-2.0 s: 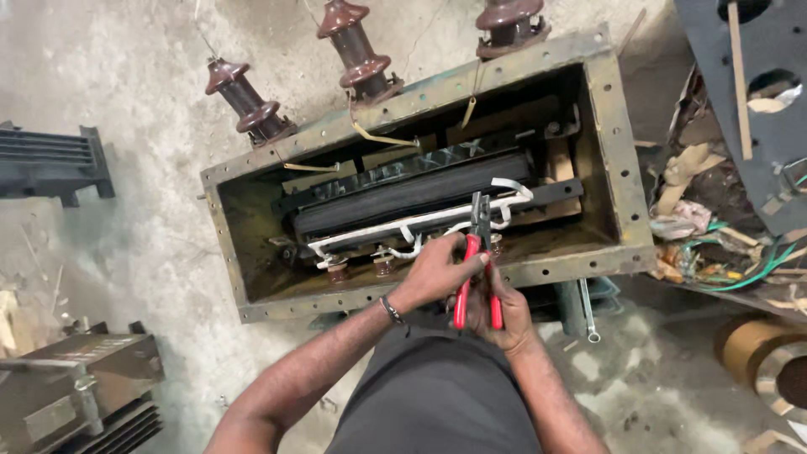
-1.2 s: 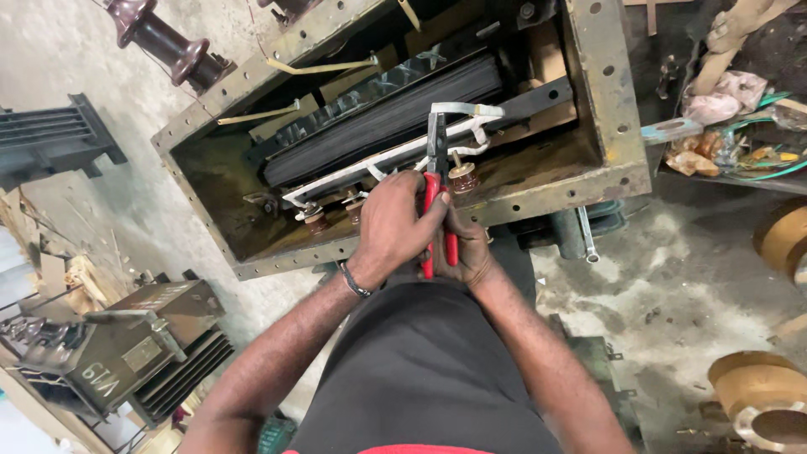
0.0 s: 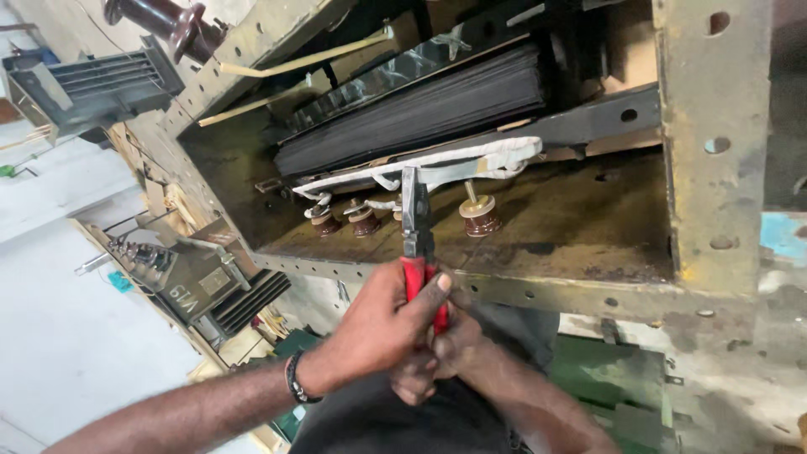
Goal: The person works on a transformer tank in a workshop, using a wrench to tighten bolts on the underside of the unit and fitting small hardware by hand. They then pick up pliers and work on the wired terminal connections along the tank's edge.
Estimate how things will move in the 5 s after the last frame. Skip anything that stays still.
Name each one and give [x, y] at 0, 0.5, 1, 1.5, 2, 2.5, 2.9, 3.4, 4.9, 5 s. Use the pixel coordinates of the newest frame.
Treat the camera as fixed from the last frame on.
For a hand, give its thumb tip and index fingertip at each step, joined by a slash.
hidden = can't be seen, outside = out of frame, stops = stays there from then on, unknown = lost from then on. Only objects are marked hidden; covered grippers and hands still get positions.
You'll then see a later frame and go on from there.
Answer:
red-handled pliers: [417, 252] [438, 249] [465, 230] [477, 223] [468, 232] [462, 225] [474, 221] [489, 252] [552, 226] [546, 234]
white-taped lead wire: [507, 154] [502, 154] [501, 141] [512, 140] [513, 141] [509, 145] [512, 146] [547, 173] [570, 138] [563, 145]
left hand: [449, 279]/[446, 303] [454, 281]/[463, 300] [463, 266]/[478, 280] [467, 250]/[502, 256] [467, 247]/[491, 262] [479, 253]/[481, 258] [498, 272]/[464, 266] [488, 277]/[463, 278] [530, 269]/[536, 267] [533, 275]/[542, 275]
right hand: [453, 348]/[437, 358] [431, 343]/[408, 330] [433, 308]/[434, 289] [463, 267]/[452, 261] [464, 272]/[439, 253] [464, 279]/[450, 271] [462, 325]/[453, 278] [455, 342]/[473, 308] [532, 269]/[529, 273] [532, 273]/[534, 262]

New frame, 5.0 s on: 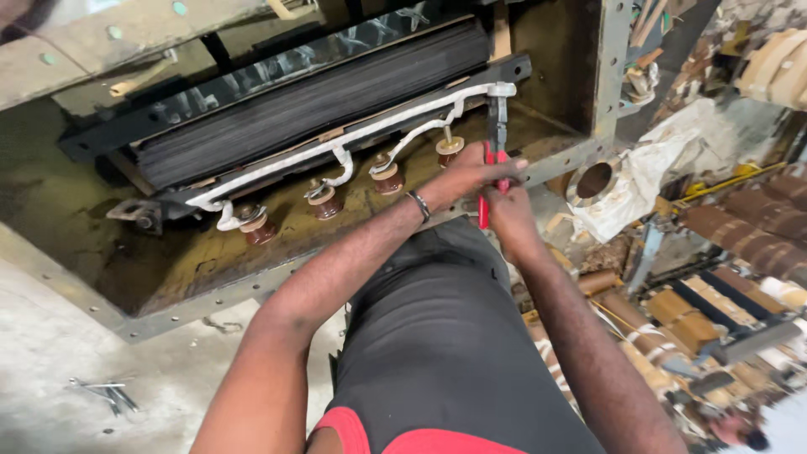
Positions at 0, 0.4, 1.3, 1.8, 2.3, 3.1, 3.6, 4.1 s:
red-handled pliers: [497, 151] [479, 171] [456, 142] [441, 152] [446, 165] [452, 161] [461, 163] [493, 195]
white-taped lead wire: [502, 90] [495, 81] [491, 81] [489, 87] [495, 91] [491, 86] [485, 91] [496, 93]
left hand: [520, 168]/[508, 175] [488, 171]/[477, 178] [474, 134]/[445, 141] [466, 151]/[441, 180] [465, 176]/[455, 197] [477, 168]/[476, 185] [482, 167]/[484, 183] [464, 115]/[441, 96]
right hand: [483, 187]/[476, 182] [493, 194]/[460, 181] [467, 149]/[445, 154] [449, 182]/[442, 193] [478, 216]/[463, 219] [465, 215]/[445, 217] [467, 216]/[450, 212] [509, 228]/[466, 218]

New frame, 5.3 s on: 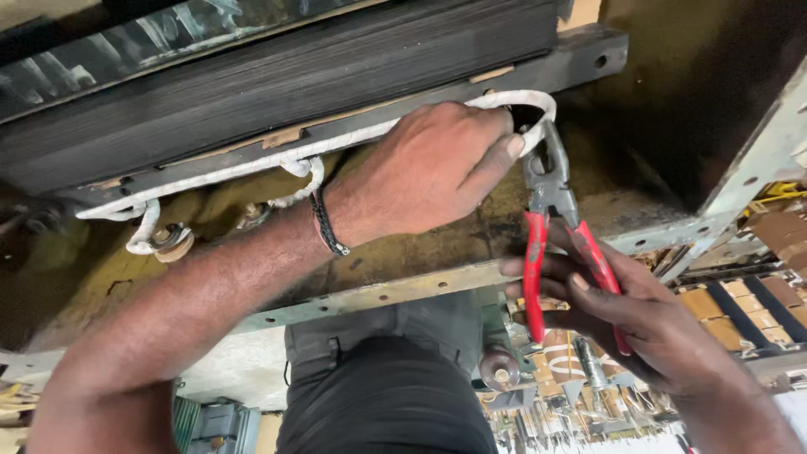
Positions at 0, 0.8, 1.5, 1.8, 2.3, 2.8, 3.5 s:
red-handled pliers: [559, 224] [566, 214] [701, 185] [739, 125] [718, 34] [644, 18] [542, 44]
white-taped lead wire: [540, 111] [544, 100] [545, 97] [540, 102] [559, 87] [557, 92] hidden
left hand: [516, 144]/[485, 155] [524, 155]/[499, 147] [523, 135]/[529, 152] [507, 146]/[530, 139] [498, 134]/[525, 88] [602, 141]/[594, 8] [589, 110]/[572, 25]
right hand: [575, 288]/[539, 237] [559, 270]/[544, 254] [705, 250]/[690, 167] [761, 170]/[730, 117] [746, 50]/[716, 33] outside [613, 52]/[606, 19]

